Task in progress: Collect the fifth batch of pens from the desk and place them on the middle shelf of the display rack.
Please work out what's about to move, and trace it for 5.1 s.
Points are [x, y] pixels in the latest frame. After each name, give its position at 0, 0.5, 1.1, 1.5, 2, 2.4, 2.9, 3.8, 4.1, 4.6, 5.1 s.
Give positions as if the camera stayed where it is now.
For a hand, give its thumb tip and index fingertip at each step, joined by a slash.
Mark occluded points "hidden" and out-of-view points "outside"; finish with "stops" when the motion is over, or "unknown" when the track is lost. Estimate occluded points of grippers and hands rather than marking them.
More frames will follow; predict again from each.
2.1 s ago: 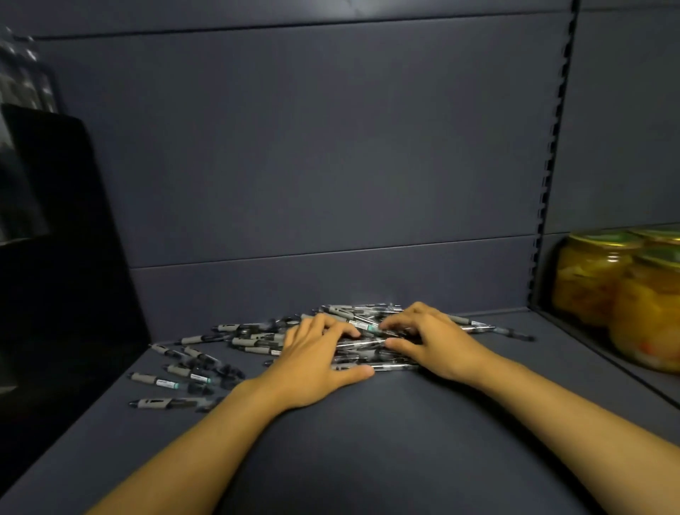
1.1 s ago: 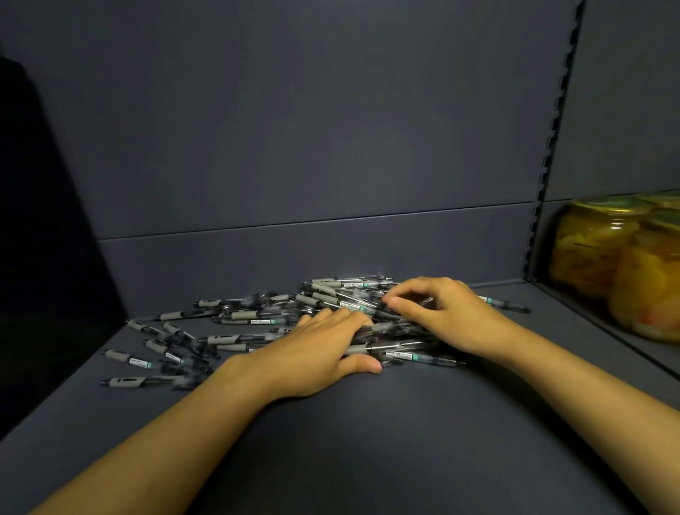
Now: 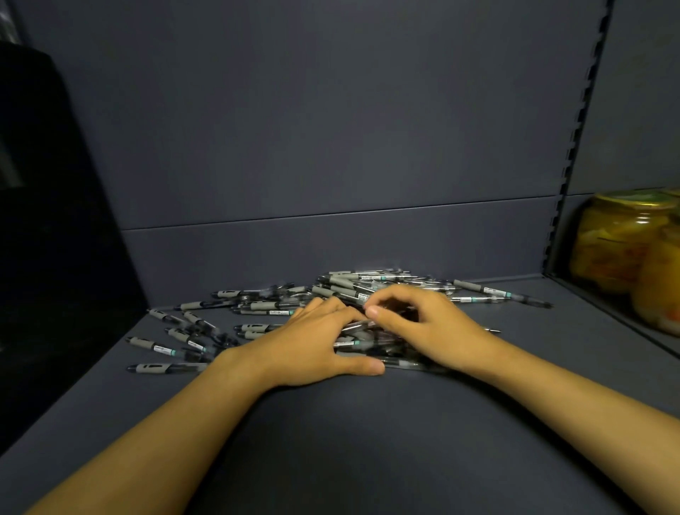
bunch of grey gel pens: [361, 342] [367, 341] [377, 317] [343, 236] [367, 176] [373, 218] [387, 248] [387, 280] [374, 242] [132, 160] outside
left hand: [383, 364]/[375, 316] [386, 367]/[366, 343] [381, 336]/[370, 326] [355, 250]/[350, 258] [387, 188]/[396, 186] [393, 226]/[397, 216] [409, 265]/[400, 256] [400, 298]/[408, 280] [397, 261]/[393, 234] [159, 145]/[190, 149] outside
right hand: [365, 312]/[361, 312] [384, 288]/[373, 302] [420, 246]/[393, 269] [408, 261]/[404, 226] [336, 194]/[354, 158] [344, 227]/[352, 205] [363, 260]/[362, 243] [359, 292]/[357, 279] [344, 255]/[343, 245] [134, 122]/[110, 156] outside

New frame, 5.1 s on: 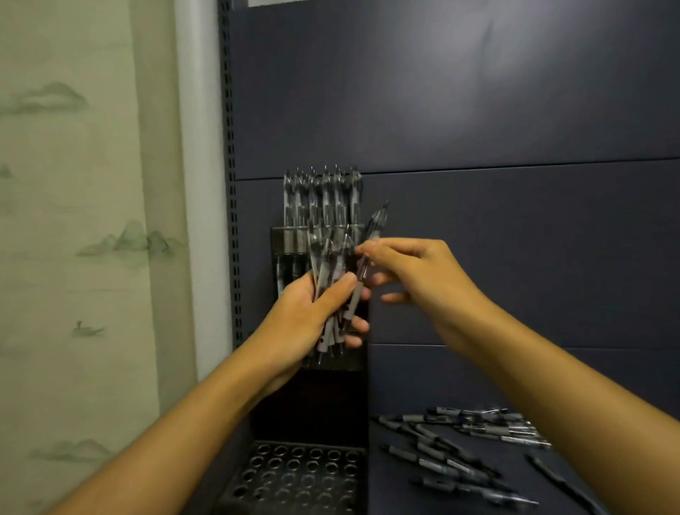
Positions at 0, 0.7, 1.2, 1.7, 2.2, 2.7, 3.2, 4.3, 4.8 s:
bunch of grey gel pens: [330, 289] [224, 301] [225, 331] [227, 346] [237, 336] [213, 344] [170, 364] [189, 363] [214, 350]
grey gel pen: [363, 265] [346, 257] [339, 285] [339, 290] [302, 296] stops
grey gel pen: hidden hidden hidden hidden hidden [255, 276] [276, 269] [266, 290] hidden
left hand: [353, 274]/[366, 277] [243, 282]/[254, 296] [241, 309]/[263, 317] [244, 325]/[266, 329] [251, 315]/[276, 316] [231, 319]/[256, 316] [193, 341]/[216, 345] [207, 340]/[237, 342] [235, 329]/[262, 323]
right hand: [366, 244]/[354, 253] [352, 246]/[358, 239] [343, 266]/[353, 269] [338, 288]/[351, 297] [280, 278]/[286, 285] [260, 237]/[265, 243] [275, 245]/[284, 238] [261, 292]/[279, 301] [219, 307]/[237, 311]

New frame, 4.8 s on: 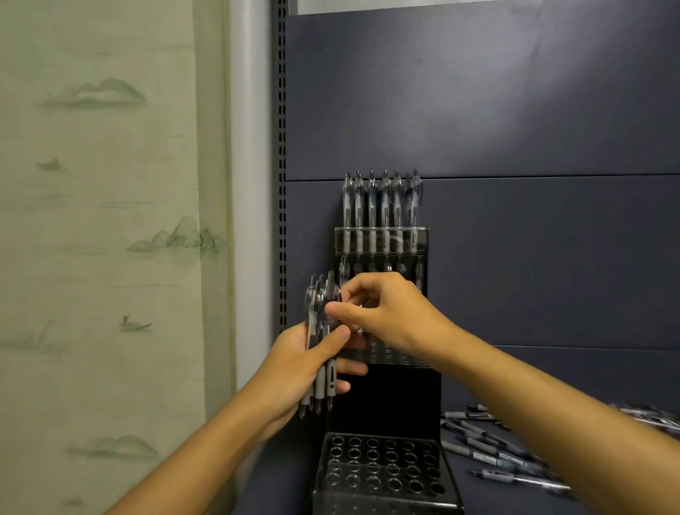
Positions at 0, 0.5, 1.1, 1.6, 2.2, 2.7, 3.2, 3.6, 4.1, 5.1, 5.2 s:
bunch of grey gel pens: [319, 345] [295, 346] [277, 352] [284, 357] [318, 339] [301, 349] [294, 352] [294, 356] [302, 347] [294, 341] [293, 342]
grey gel pen: [333, 338] [352, 276] [368, 274] [359, 290] stops
grey gel pen: hidden hidden hidden hidden [337, 312] [384, 245] [384, 275] [377, 287] stops
grey gel pen: hidden hidden hidden hidden hidden hidden hidden hidden hidden [392, 236] [398, 249]
left hand: [346, 325]/[358, 320] [314, 317]/[333, 317] [293, 327]/[312, 327] [302, 331]/[320, 332] [340, 311]/[356, 309] [323, 317]/[345, 319] [317, 324]/[337, 329] [317, 328]/[337, 334] [324, 317]/[345, 318] [320, 314]/[340, 315] [319, 316]/[339, 316]
right hand: [323, 303]/[335, 308] [351, 248]/[359, 251] [368, 249]/[376, 251] [354, 280]/[365, 278] [336, 287]/[332, 298] [392, 216]/[387, 228] [387, 248]/[384, 248] [371, 274]/[374, 278] [353, 277]/[357, 281] [397, 199]/[398, 201] [401, 214]/[403, 215]

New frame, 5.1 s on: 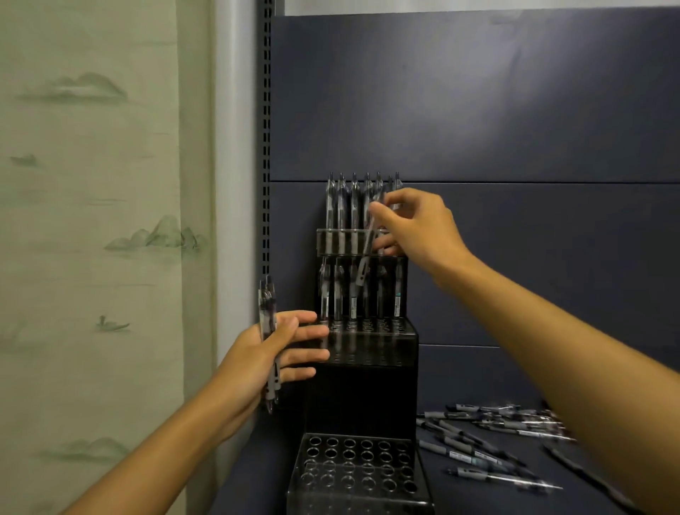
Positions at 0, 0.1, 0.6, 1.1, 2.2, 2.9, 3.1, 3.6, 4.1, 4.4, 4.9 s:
bunch of grey gel pens: [269, 343] [268, 343] [280, 345] [290, 348] [290, 352] [296, 351] [296, 353] hidden hidden hidden hidden
grey gel pen: [369, 239] [375, 252] [368, 287] stops
grey gel pen: hidden hidden hidden hidden [388, 263] [384, 292] stops
grey gel pen: hidden hidden hidden hidden hidden hidden hidden [329, 352] [401, 247] [406, 275] [394, 291]
left hand: [296, 316]/[316, 316] [295, 317]/[315, 318] [307, 320]/[327, 321] [320, 324]/[338, 318] [323, 330]/[342, 329] [330, 329]/[350, 329] [328, 330]/[349, 327] [366, 330]/[380, 308] [336, 332]/[349, 323] [339, 331]/[353, 325] [349, 333]/[362, 324]
right hand: [373, 202]/[376, 204] [378, 217]/[380, 219] [363, 269]/[369, 271] [344, 273]/[353, 280] [393, 232]/[397, 219] [378, 283]/[389, 286] [377, 285]/[394, 288] [321, 304]/[332, 304] [408, 219]/[409, 217] [410, 246]/[413, 242] [389, 283]/[401, 287]

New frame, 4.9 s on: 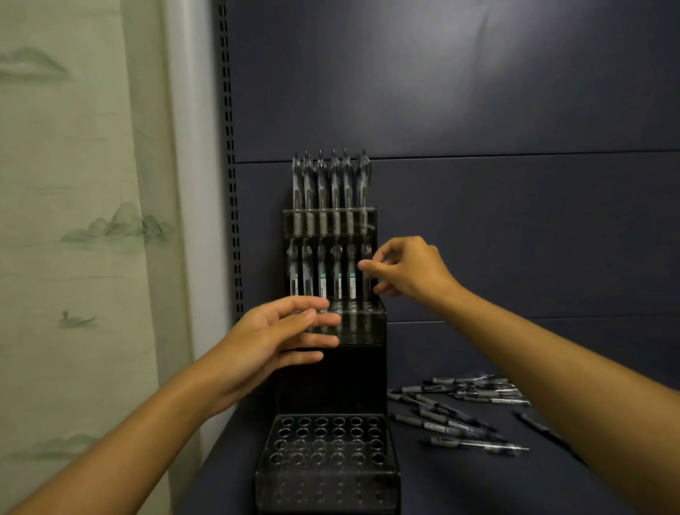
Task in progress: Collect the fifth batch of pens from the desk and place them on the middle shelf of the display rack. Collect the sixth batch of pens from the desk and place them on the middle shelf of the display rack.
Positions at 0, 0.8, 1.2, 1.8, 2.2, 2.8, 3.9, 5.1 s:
grey gel pen: [367, 271] [344, 270] [344, 270] hidden hidden hidden hidden hidden
grey gel pen: [566, 446] [566, 446] [589, 454] [564, 417] hidden hidden hidden hidden
bunch of grey gel pens: [448, 419] [469, 429] [476, 432] [488, 431] [520, 423] [521, 419] [537, 427] [549, 358]
left hand: [314, 314]/[330, 304] [540, 409]/[540, 389] [544, 446]/[481, 400] [524, 439]/[504, 419] [555, 432]/[527, 394] [560, 430]/[521, 398] [574, 442]/[532, 404] [578, 371]/[560, 371]
right hand: [359, 262]/[373, 266] [550, 376]/[543, 374] [553, 430]/[539, 414] [552, 412]/[538, 409] [547, 401]/[532, 400] [550, 407]/[533, 405] [554, 405]/[535, 400] [601, 346]/[592, 345]

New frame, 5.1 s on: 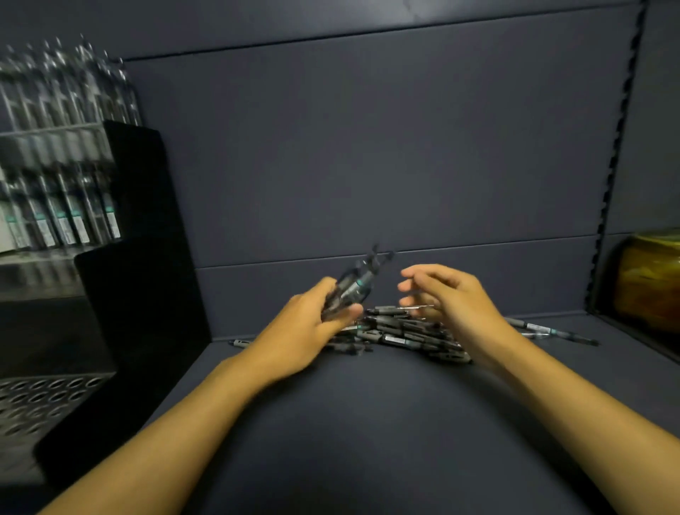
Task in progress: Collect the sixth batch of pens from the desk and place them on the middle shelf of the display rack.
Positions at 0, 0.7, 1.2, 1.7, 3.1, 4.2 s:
bunch of grey gel pens: [346, 293] [376, 274] [363, 263] [345, 265] [355, 265] [360, 301]
left hand: [362, 306]/[351, 307] [395, 294]/[397, 284] [388, 283]/[406, 278] [363, 289]/[382, 272] [378, 285]/[396, 285] [382, 306]/[390, 317]
right hand: [414, 275]/[401, 275] [349, 289]/[355, 278] [342, 271]/[346, 262] [325, 274]/[329, 265] [330, 275]/[342, 268] [330, 316]/[341, 304]

